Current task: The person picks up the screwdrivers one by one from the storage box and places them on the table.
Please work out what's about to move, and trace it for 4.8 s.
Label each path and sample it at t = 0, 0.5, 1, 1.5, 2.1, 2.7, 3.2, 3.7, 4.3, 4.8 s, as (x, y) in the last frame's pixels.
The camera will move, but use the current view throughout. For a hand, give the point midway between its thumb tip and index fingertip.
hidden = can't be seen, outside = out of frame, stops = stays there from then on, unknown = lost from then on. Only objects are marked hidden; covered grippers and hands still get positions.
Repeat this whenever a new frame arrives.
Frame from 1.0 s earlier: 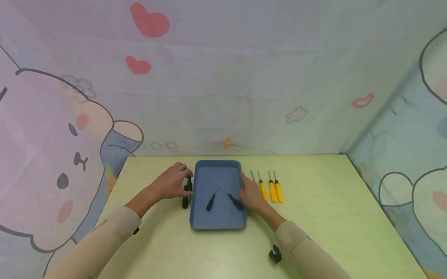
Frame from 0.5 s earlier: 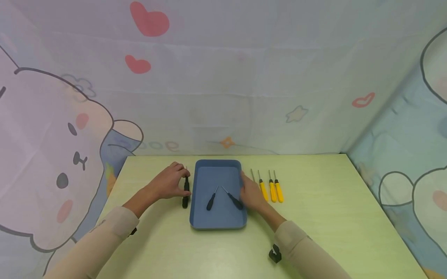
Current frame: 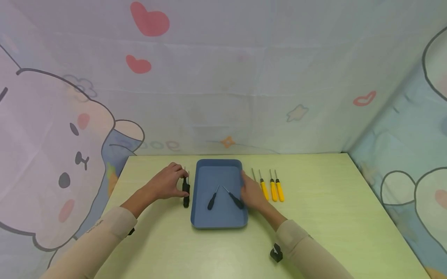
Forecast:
small black screwdriver: (184, 184) (183, 184) (182, 186) (180, 189) stops
left hand: (189, 183) (187, 185) (186, 186) (184, 189) (184, 192) (184, 192) (185, 193) (184, 193) (184, 191) (185, 184)

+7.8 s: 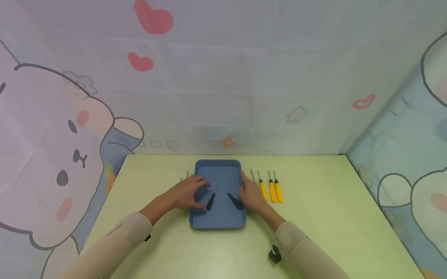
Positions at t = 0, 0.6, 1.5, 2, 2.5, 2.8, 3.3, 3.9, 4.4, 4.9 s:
small black screwdriver: (212, 200) (212, 200) (211, 201) (211, 200) (212, 200) (212, 200) (212, 200) (211, 195) (207, 192) (202, 189)

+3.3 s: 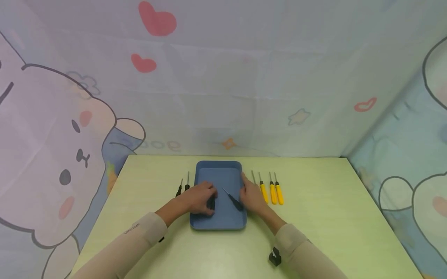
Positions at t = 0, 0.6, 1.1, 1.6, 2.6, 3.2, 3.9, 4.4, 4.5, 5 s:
small black screwdriver: (212, 201) (211, 196) (208, 193) (203, 190) (192, 185) (185, 184) (177, 185) (174, 186) stops
left hand: (214, 201) (213, 196) (209, 193) (205, 190) (195, 185) (188, 184) (181, 185) (178, 185) stops

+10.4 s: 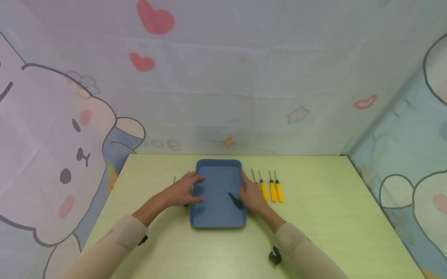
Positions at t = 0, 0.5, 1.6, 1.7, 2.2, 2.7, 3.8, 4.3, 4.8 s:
left hand: (205, 187) (212, 190) (224, 194) (225, 194) (228, 194) (229, 196) (234, 198) stops

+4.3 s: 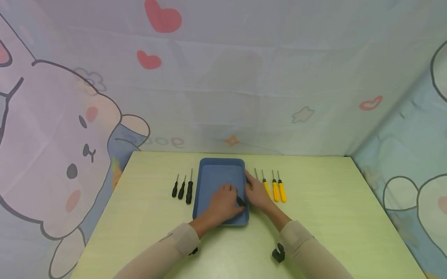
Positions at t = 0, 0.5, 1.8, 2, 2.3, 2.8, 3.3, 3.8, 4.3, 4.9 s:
black screwdriver: (240, 201) (241, 202) (236, 197) (234, 194) (229, 191) (221, 185) (217, 183) (209, 179) (196, 176) (181, 175)
left hand: (238, 198) (238, 199) (236, 195) (235, 193) (230, 190) (223, 185) (218, 184) (211, 180) (198, 176) (185, 175)

